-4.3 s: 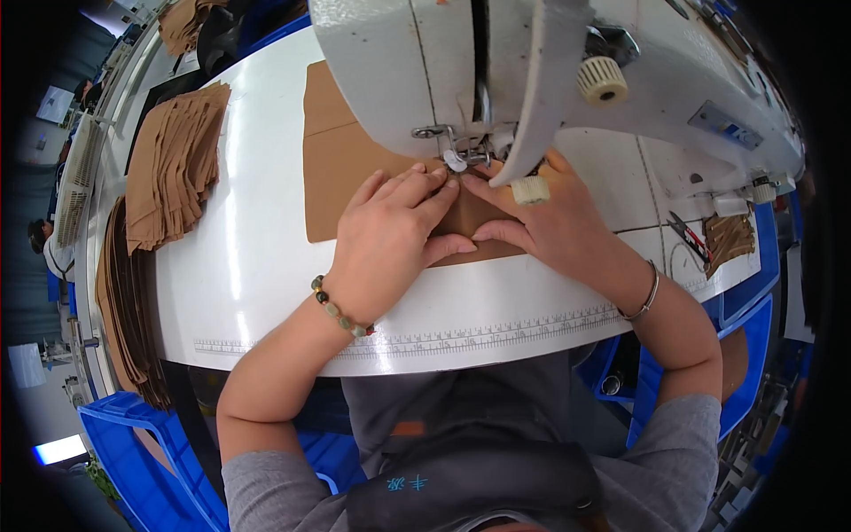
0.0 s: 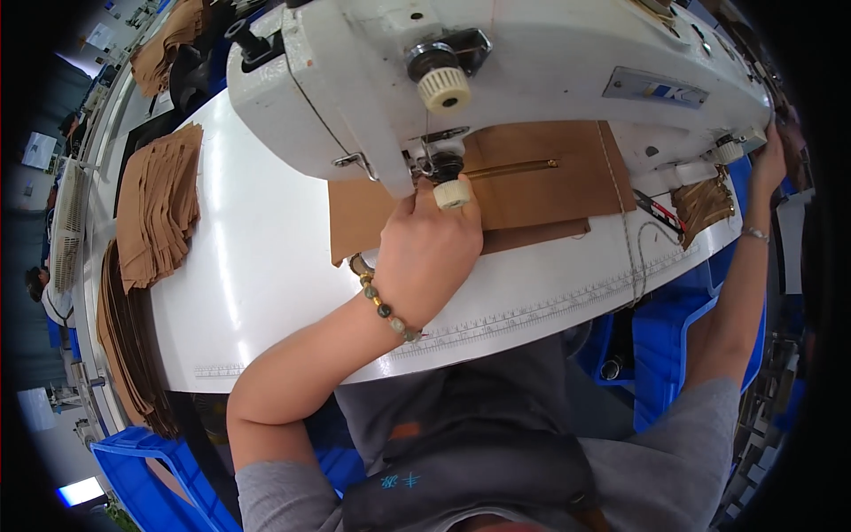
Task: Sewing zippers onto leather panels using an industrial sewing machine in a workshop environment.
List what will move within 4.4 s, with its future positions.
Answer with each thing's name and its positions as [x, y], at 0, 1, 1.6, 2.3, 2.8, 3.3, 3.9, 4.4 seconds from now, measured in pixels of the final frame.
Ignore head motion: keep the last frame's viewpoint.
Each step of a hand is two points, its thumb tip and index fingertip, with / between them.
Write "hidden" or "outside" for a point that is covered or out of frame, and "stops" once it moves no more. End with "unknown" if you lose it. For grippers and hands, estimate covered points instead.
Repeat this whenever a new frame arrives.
brown leather panel with gold zipper: [489, 180] [510, 184] [503, 204] [469, 189] [463, 192] [471, 182] stops
left hand: [444, 219]/[457, 178] [440, 226]/[458, 197] [417, 250]/[441, 204] [390, 245]/[413, 204] [375, 280]/[374, 248] [394, 164]/[396, 119] [400, 151]/[400, 110] [396, 151]/[396, 112]

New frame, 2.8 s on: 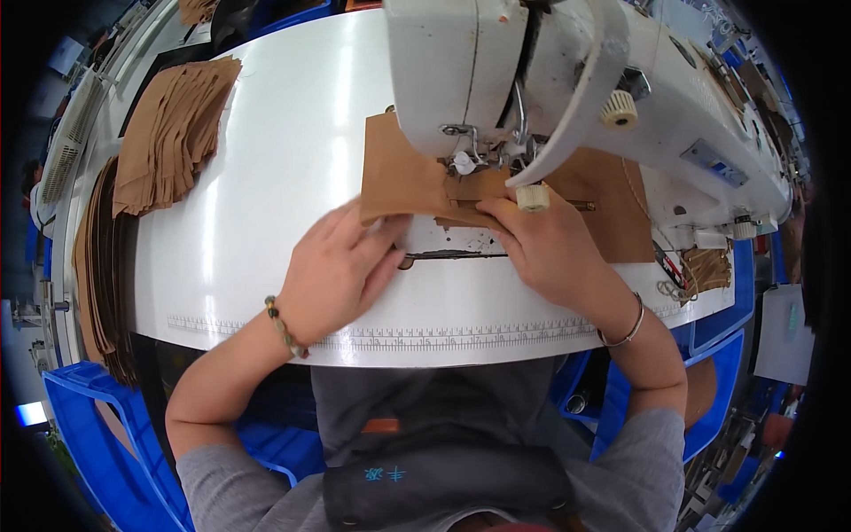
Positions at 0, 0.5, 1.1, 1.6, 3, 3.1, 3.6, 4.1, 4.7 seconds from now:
brown leather panel with gold zipper: [505, 199] [510, 192] [509, 185] [506, 188] stops
left hand: [393, 264]/[402, 231] [436, 153]/[447, 110] [442, 142]/[453, 103] [441, 141]/[451, 104] [455, 231]/[452, 195] [455, 230]/[452, 194] [457, 227]/[455, 193] [458, 228]/[457, 192] [450, 228]/[453, 190]

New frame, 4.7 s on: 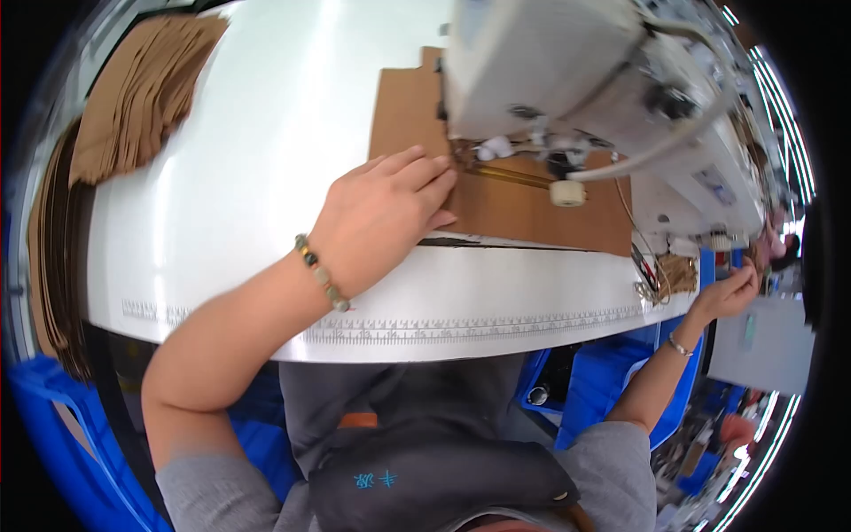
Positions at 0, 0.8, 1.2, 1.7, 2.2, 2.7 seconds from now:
brown leather panel with gold zipper: [503, 180] [529, 180] [534, 172] [525, 178] stops
left hand: [445, 216]/[451, 178] [430, 218]/[440, 175] [426, 174]/[417, 172] [432, 218]/[443, 183] [433, 222]/[441, 186] [431, 215]/[435, 182]
right hand: [736, 258]/[738, 252] [623, 231]/[624, 224] [644, 212]/[644, 204] [561, 219]/[559, 201] [487, 208]/[489, 200] [484, 204]/[483, 188]

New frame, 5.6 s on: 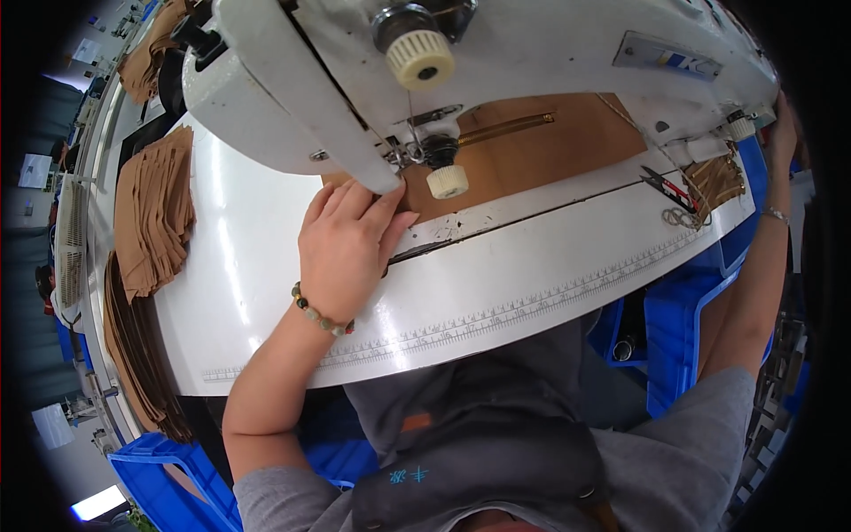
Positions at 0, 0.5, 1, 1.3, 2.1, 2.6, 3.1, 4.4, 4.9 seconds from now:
brown leather panel with gold zipper: [481, 140] [477, 135] [495, 127] [496, 119] [512, 146] [479, 265] [473, 261] [477, 260] [480, 259]
left hand: [410, 215]/[396, 191] [407, 220]/[403, 190] [479, 195]/[485, 143] [491, 173]/[484, 118] [518, 208]/[503, 143] [425, 284]/[436, 258] [423, 252]/[402, 191] [437, 269]/[404, 198] [438, 266]/[408, 194]

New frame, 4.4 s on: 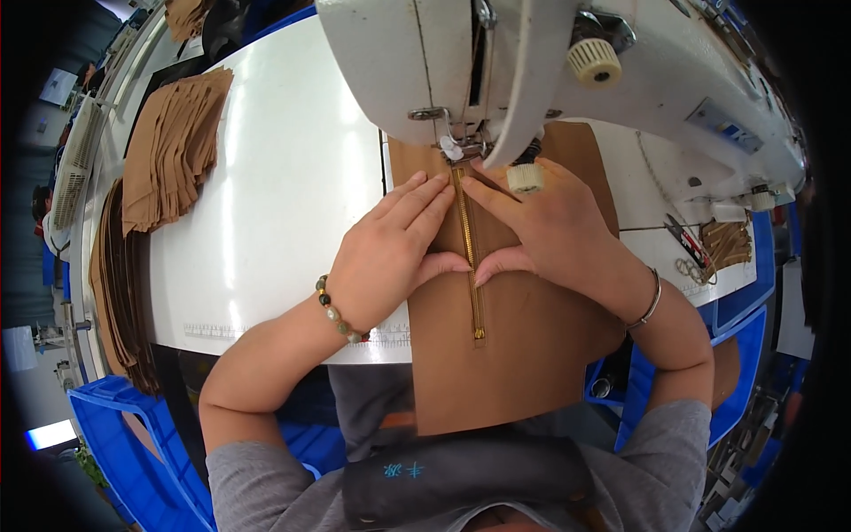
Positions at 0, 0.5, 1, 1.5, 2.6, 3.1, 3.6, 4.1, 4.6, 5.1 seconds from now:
brown leather panel with gold zipper: [503, 266] [505, 266] [501, 267] [508, 251] [542, 238] [540, 234] [538, 237] [535, 239] [511, 255] [496, 267]
left hand: [460, 267]/[445, 189] [461, 265]/[449, 186] [435, 268]/[438, 208] [404, 340]/[406, 323] [474, 357]/[470, 348] [473, 362]/[468, 354] [471, 365]/[466, 355] [467, 368]/[464, 361] [450, 376]/[464, 350] [408, 376]/[420, 357]
right hand: [481, 274]/[480, 190] [482, 271]/[483, 188] [484, 356]/[472, 276] [524, 376]/[491, 345] [623, 294]/[598, 273] [609, 225]/[589, 203] [615, 185]/[597, 164] [583, 155]/[570, 139] [550, 305]/[549, 280] [469, 374]/[463, 332]

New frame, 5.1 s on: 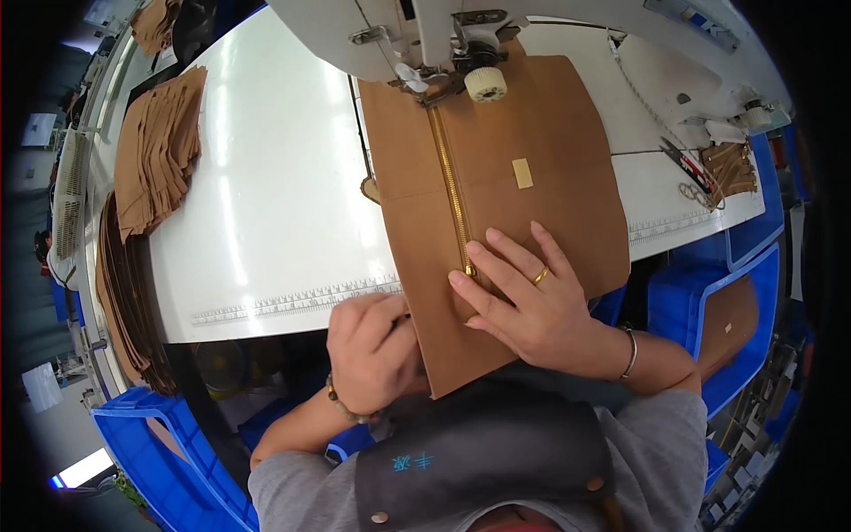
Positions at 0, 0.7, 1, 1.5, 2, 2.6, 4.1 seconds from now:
brown leather panel with gold zipper: [489, 206] [487, 197] [490, 199] [487, 184] [483, 156] [481, 150] [472, 126]
left hand: [413, 333]/[422, 310] [452, 280]/[437, 191] [461, 284]/[446, 187] [459, 259]/[440, 165] [445, 201]/[420, 125] [441, 190]/[419, 128] [436, 172]/[422, 124]
right hand: [477, 323]/[463, 277] [479, 258]/[468, 191] [485, 273]/[470, 192] [485, 256]/[465, 168] [463, 199]/[452, 130] [464, 194]/[456, 133] [468, 172]/[460, 124]

